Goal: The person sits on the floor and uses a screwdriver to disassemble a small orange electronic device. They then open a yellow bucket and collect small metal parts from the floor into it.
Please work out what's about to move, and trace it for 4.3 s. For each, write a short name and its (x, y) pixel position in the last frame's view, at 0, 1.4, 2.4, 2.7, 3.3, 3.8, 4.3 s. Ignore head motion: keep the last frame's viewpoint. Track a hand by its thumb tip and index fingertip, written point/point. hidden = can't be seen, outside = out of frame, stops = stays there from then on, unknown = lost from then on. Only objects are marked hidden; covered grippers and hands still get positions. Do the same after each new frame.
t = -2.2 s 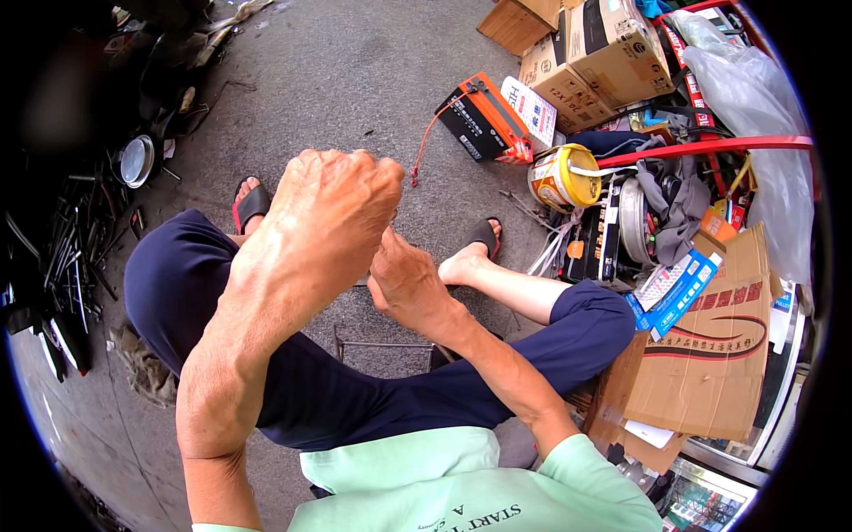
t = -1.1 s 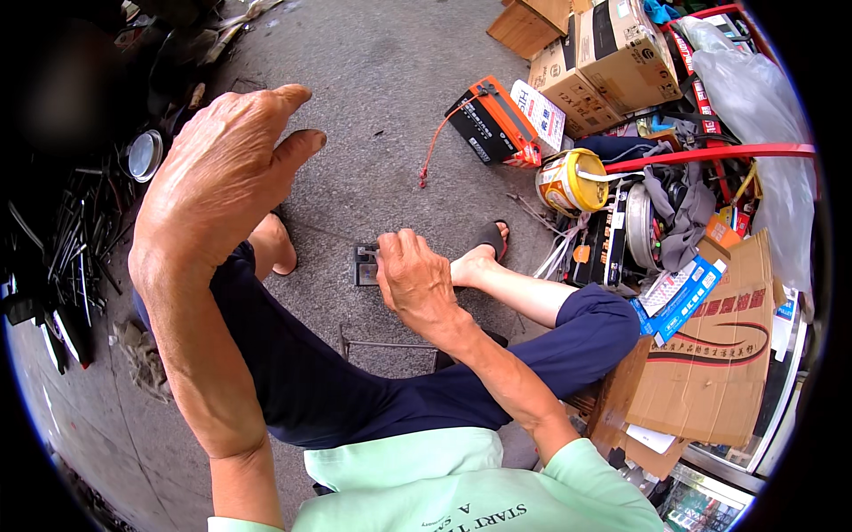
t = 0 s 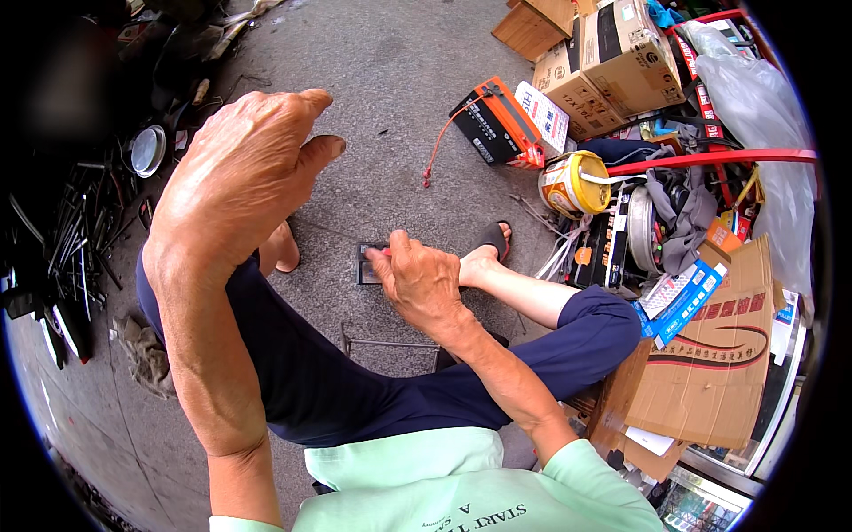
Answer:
left hand: (331, 149)/(319, 105) (347, 257)/(346, 244) (361, 267)/(364, 254) (358, 265)/(364, 253) (350, 262)/(356, 249) stops
right hand: (397, 274)/(398, 255) (379, 270)/(394, 259) (396, 267)/(398, 246) (398, 255)/(408, 243) (393, 266)/(401, 249) (396, 258)/(411, 245) (401, 263)/(413, 248)

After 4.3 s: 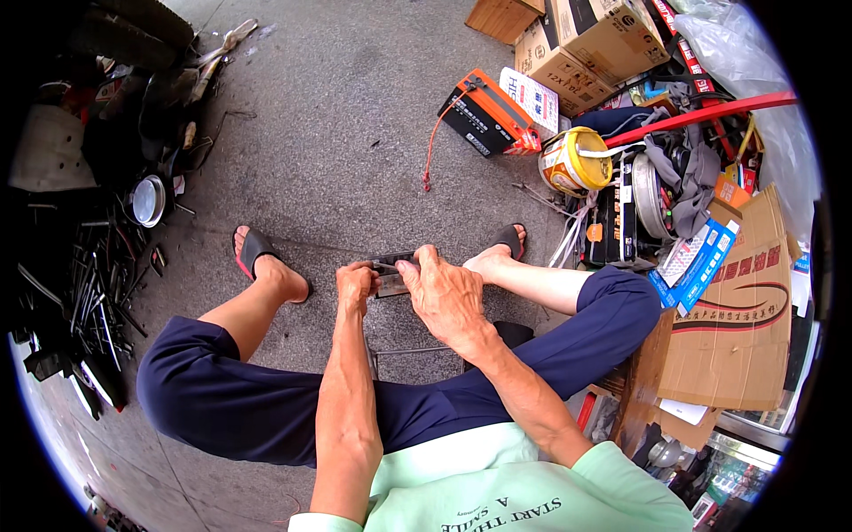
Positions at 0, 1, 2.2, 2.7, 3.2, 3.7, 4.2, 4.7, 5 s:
right hand: (411, 275)/(420, 258) (401, 277)/(411, 262) (401, 284)/(412, 264) (404, 278)/(409, 259) (405, 276)/(408, 259) (395, 276)/(409, 260) (404, 279)/(404, 262) (404, 283)/(405, 261) (407, 280)/(397, 260)

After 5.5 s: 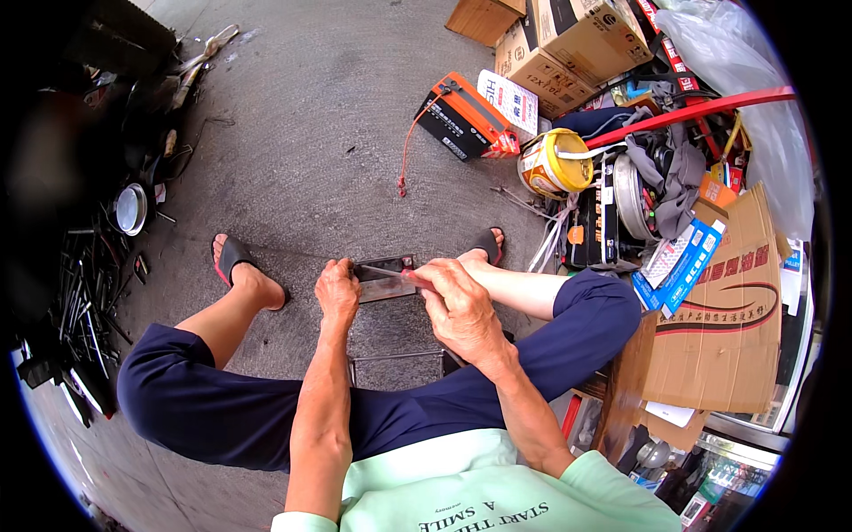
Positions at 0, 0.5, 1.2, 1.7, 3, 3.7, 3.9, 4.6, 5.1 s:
red-handled screwdriver: (406, 277) (449, 308) (415, 322) (427, 324) (416, 316) (394, 308) stops
left hand: (349, 274)/(349, 266) (350, 275)/(350, 275) (358, 273)/(352, 280) (357, 271)/(356, 270) (356, 277)/(352, 273) (343, 271)/(340, 277) (340, 270)/(336, 275) (341, 268)/(330, 268) (339, 269)/(331, 263)
right hand: (429, 290)/(422, 273) (463, 313)/(463, 301) (433, 329)/(439, 326) (426, 335)/(433, 328) (423, 334)/(430, 330) (418, 336)/(417, 325) stops

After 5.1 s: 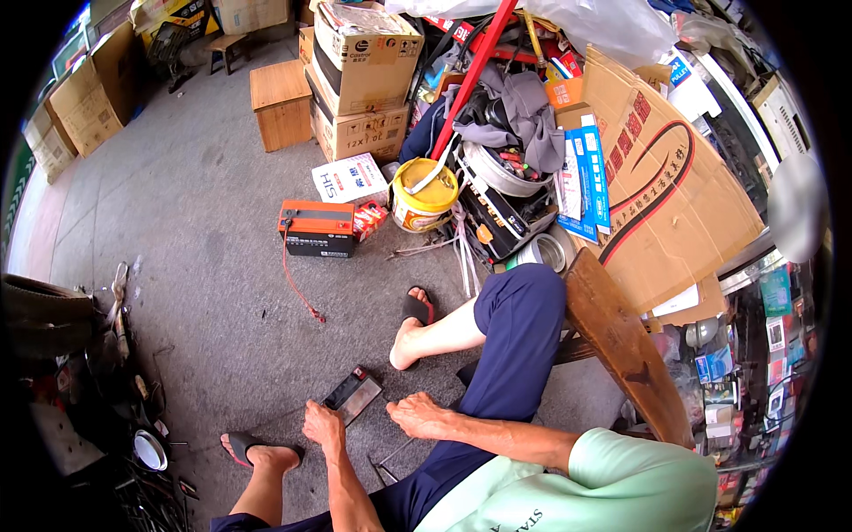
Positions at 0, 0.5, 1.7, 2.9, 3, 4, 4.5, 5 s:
red-handled screwdriver: (387, 400) (413, 368) (623, 343) (640, 362) stops
left hand: (322, 407)/(313, 405) (314, 405)/(306, 407) (315, 402)/(307, 404) (290, 455)/(279, 454) stops
right hand: (405, 419)/(400, 411) (459, 378)/(455, 359) (628, 357)/(648, 336) unknown

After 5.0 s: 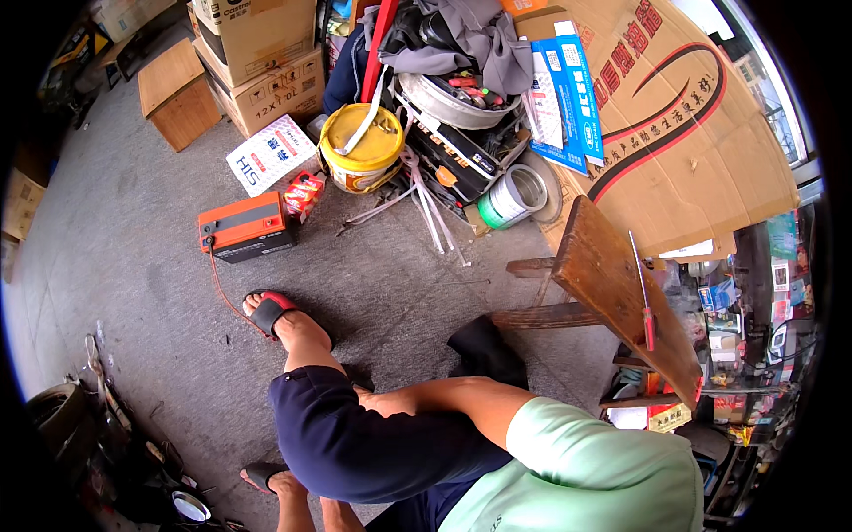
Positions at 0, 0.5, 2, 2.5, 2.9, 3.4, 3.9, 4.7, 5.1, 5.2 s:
red-handled screwdriver: (644, 301) hidden (638, 238) (637, 246) (576, 282) (371, 398) (369, 393) (328, 408) (331, 415) (331, 419)
left hand: (308, 468)/(300, 466) (310, 473)/(303, 468) (335, 420)/(320, 409) (330, 422)/(321, 407) (329, 421)/(321, 406) (332, 414)/(325, 407) (330, 410)/(323, 405) stops

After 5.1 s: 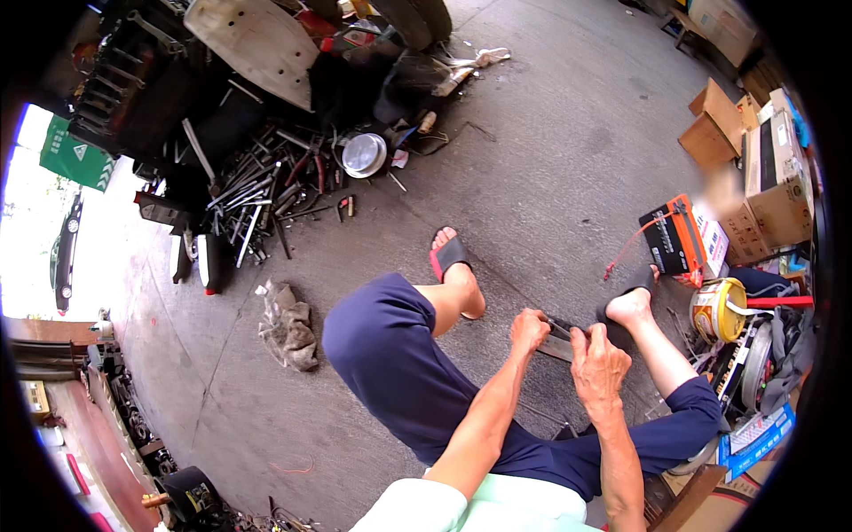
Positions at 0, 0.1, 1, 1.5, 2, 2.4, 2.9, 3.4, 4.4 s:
right hand: (578, 334)/(589, 336) (579, 333)/(590, 330) (576, 333)/(591, 328) (581, 333)/(596, 325) (580, 332)/(595, 325) (580, 333)/(595, 328) (577, 335)/(597, 321) (578, 334)/(594, 317) (566, 336)/(583, 338)

